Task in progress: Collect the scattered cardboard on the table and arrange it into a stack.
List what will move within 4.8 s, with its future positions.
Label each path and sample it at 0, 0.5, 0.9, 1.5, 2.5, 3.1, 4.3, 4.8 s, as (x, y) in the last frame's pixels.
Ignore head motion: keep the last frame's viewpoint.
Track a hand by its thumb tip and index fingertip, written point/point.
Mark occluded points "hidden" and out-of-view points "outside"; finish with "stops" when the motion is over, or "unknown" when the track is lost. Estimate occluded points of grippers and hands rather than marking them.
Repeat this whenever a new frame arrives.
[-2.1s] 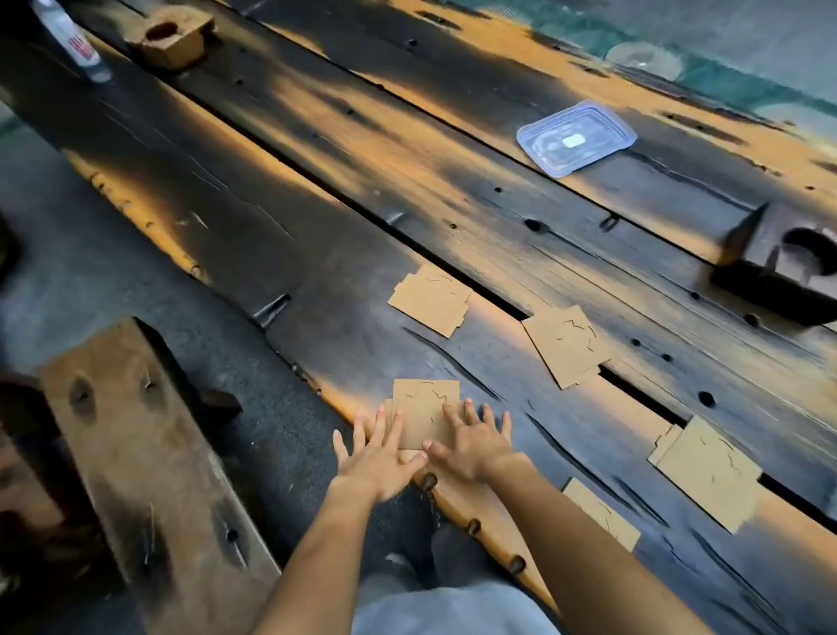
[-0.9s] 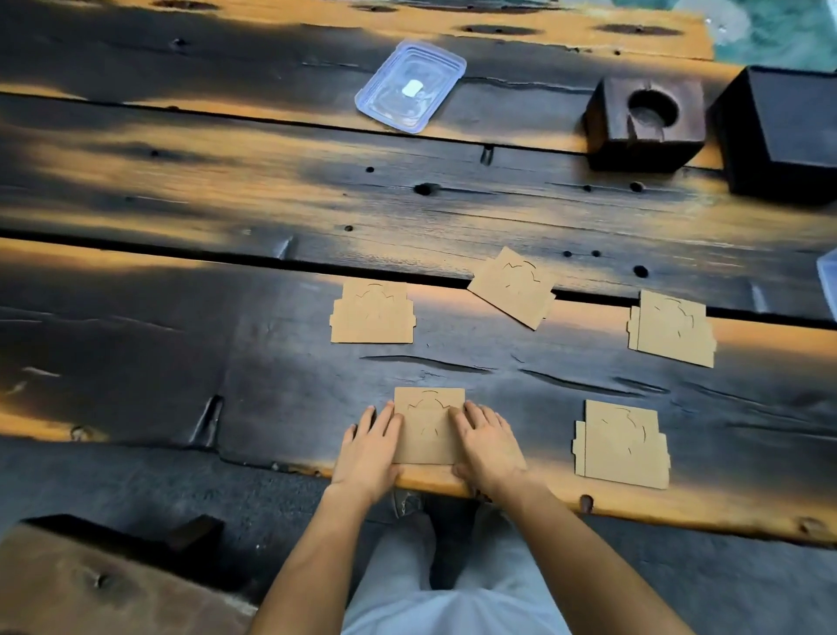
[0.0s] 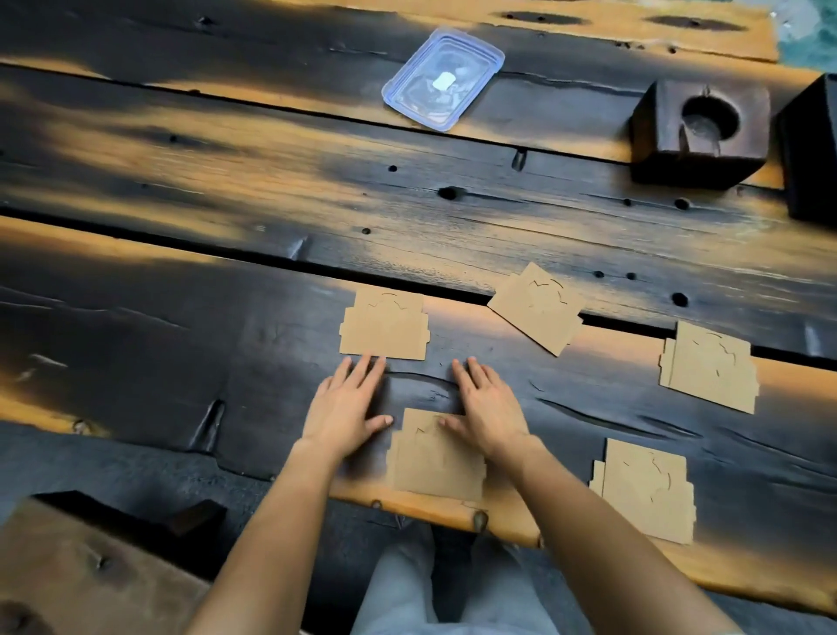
brown die-cut cardboard piece: (385, 325) (388, 323) (384, 327) (411, 382) (436, 456) (438, 460) (449, 478) (449, 478)
brown die-cut cardboard piece: (646, 490) (646, 490) (646, 490) (646, 490) (646, 490) (646, 490) (645, 485) (572, 452)
left hand: (393, 414)/(380, 353) (364, 362)/(369, 302) (360, 362)/(366, 306) (383, 415)/(389, 354) (404, 486)/(409, 440) (468, 497)/(461, 434) (604, 510)/(613, 453) (533, 482)/(541, 430)
right hand: (440, 412)/(458, 354) (401, 365)/(413, 300) (401, 364)/(415, 303) (428, 422)/(449, 359) (459, 500)/(471, 454) (497, 500)/(512, 439) (660, 531)/(672, 462) (590, 496)/(602, 432)

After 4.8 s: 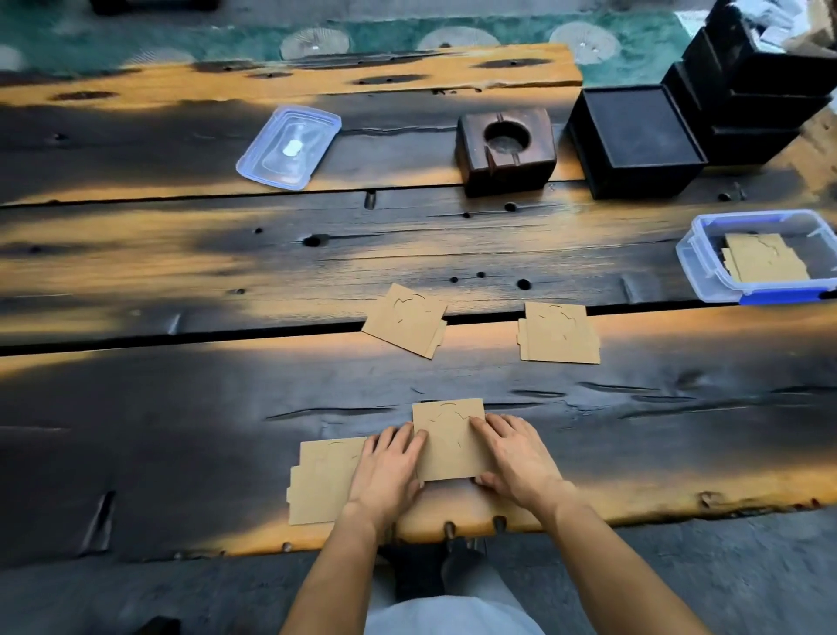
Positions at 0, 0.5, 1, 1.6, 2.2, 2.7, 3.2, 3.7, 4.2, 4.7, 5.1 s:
brown die-cut cardboard piece: (450, 439) (368, 451) (353, 467) (352, 474) (386, 449) (380, 445) (375, 468) stops
brown die-cut cardboard piece: (405, 321) (405, 321) (405, 321) (405, 321) (405, 321) (405, 321) (407, 321) (412, 324) (407, 325) (383, 373) (372, 425)
left hand: (423, 477)/(423, 427) (334, 493)/(331, 441) (308, 513)/(310, 468) (313, 516)/(311, 475) (340, 484)/(348, 443) (371, 465)/(349, 443) (363, 348)/(380, 301) (384, 346)/(392, 300) (380, 348)/(385, 306) (357, 404)/(352, 360) (339, 460)/(336, 416)
right hand: (474, 474)/(473, 414) (386, 484)/(386, 426) (367, 507)/(370, 456) (371, 509)/(366, 462) (395, 487)/(401, 441) (381, 462)/(397, 432) (422, 366)/(444, 323) (417, 352)/(431, 314) (424, 350)/(430, 317) (405, 402)/(410, 361) (389, 465)/(401, 423)

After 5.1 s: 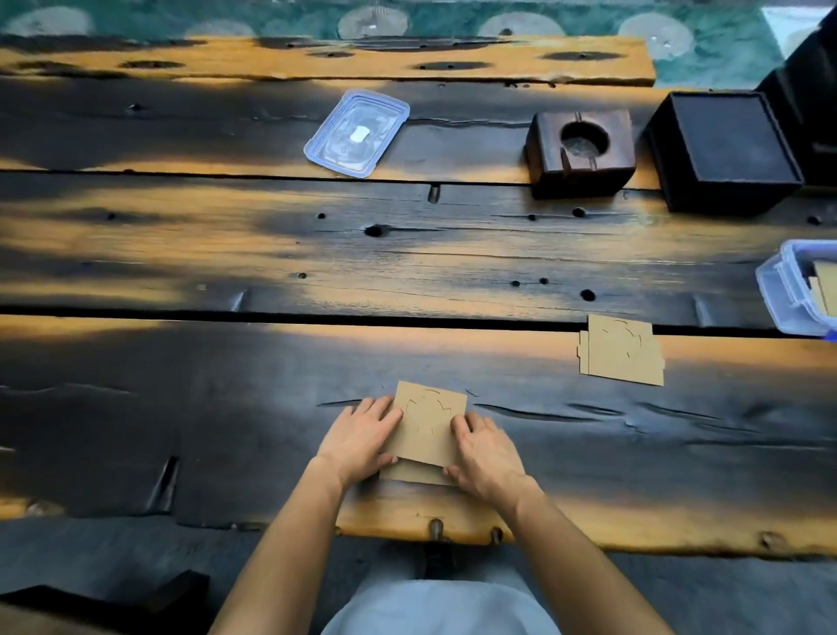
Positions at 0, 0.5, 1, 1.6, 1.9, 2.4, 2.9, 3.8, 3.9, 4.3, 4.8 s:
brown die-cut cardboard piece: (426, 423) (426, 445) stops
brown die-cut cardboard piece: (623, 350) (623, 350) (623, 350) (623, 350) (619, 348) (614, 350) (612, 347) (592, 337) (584, 338) (556, 353) (504, 375)
left hand: (395, 454)/(394, 411) (391, 480)/(396, 441) (419, 475)/(395, 439) (544, 421)/(542, 363) (579, 401)/(581, 345) (586, 382)/(590, 330) (594, 376)/(591, 329) (576, 363)/(573, 318) (568, 366)/(565, 320) (536, 384)/(534, 334) (480, 405)/(481, 354)
right hand: (445, 466)/(457, 425) (465, 480)/(456, 444) (433, 482)/(455, 434) (584, 418)/(597, 365) (625, 399)/(637, 344) (642, 384)/(637, 322) (640, 375)/(638, 318) (623, 370)/(624, 309) (615, 375)/(616, 310) (585, 392)/(589, 326) (528, 415)/(536, 348)

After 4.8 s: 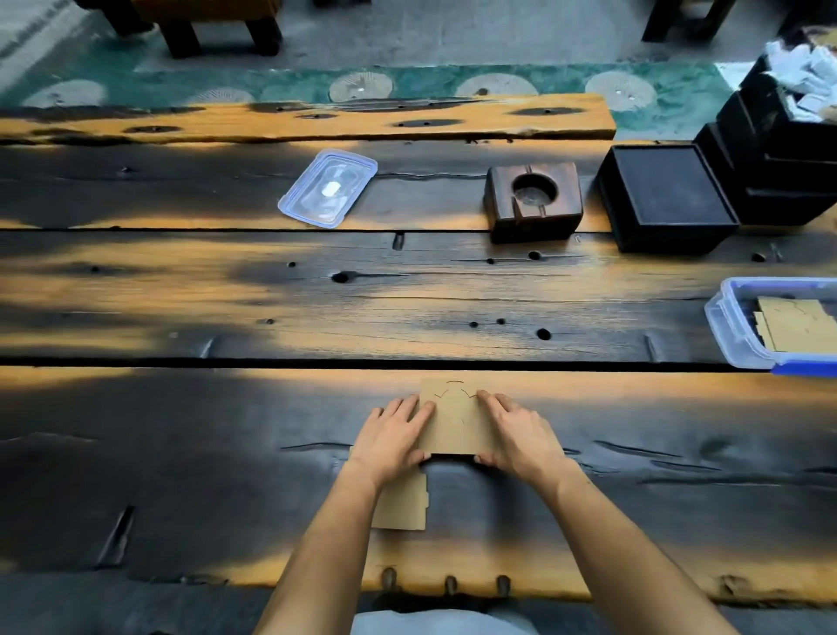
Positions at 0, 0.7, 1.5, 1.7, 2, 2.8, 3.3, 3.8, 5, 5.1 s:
brown die-cut cardboard piece: (455, 416) (383, 453) (383, 488) (384, 489) (384, 489) (382, 489) (379, 497) (405, 457) (439, 323) (438, 329)
left hand: (429, 448)/(430, 396) (351, 490)/(353, 435) (351, 526)/(351, 471) (351, 525)/(350, 475) (348, 530)/(348, 484) (341, 475)/(326, 473) (353, 494)/(338, 479) (374, 433)/(378, 437) (391, 298)/(408, 291) (391, 300)/(409, 291)
right hand: (475, 458)/(482, 389) (395, 496)/(408, 428) (396, 535)/(411, 484) (400, 533)/(410, 488) (425, 524)/(407, 483) (408, 484)/(427, 483) (414, 496)/(412, 489) (437, 433)/(427, 435) (476, 297)/(461, 313) (476, 302)/(464, 314)

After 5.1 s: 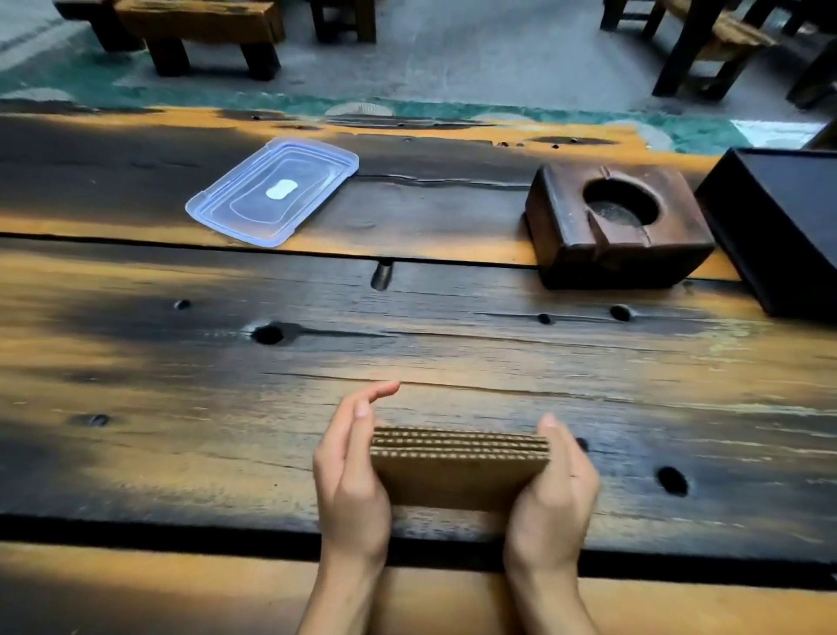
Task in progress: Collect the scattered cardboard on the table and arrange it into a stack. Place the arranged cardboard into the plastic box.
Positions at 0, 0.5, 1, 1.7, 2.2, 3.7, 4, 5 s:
brown die-cut cardboard piece: (458, 467) (513, 499) hidden hidden hidden outside outside outside
left hand: (353, 401)/(397, 379) (398, 434)/(425, 412) unknown
right hand: (554, 420)/(521, 443) (644, 435)/(597, 471) unknown

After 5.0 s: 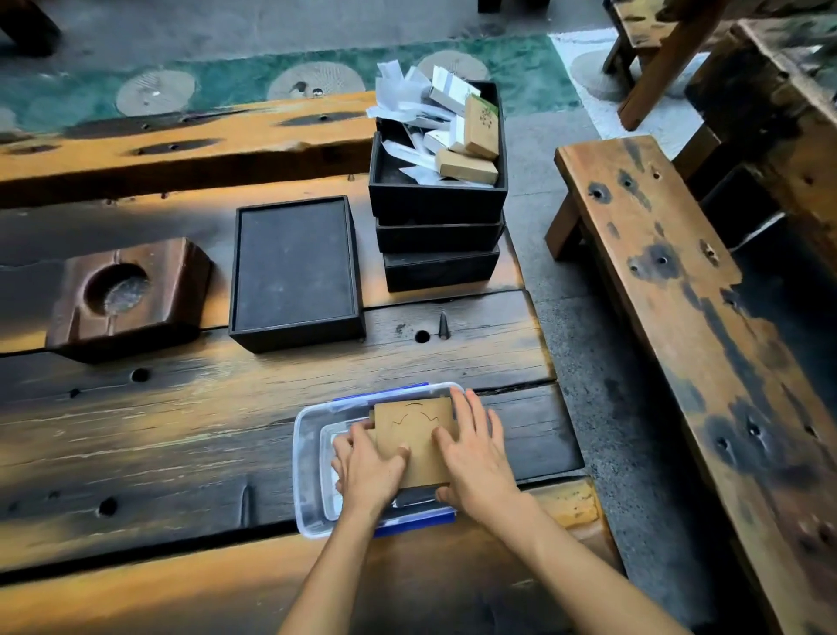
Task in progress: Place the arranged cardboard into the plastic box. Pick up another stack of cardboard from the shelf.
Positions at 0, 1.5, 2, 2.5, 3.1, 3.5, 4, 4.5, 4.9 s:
left hand: (405, 446)/(375, 428) (407, 477)/(386, 424) (389, 557)/(368, 474) outside/(417, 565) outside outside outside unknown
right hand: (436, 489)/(445, 438) (409, 465)/(433, 417) (403, 558)/(462, 470) outside/(529, 620) outside outside unknown

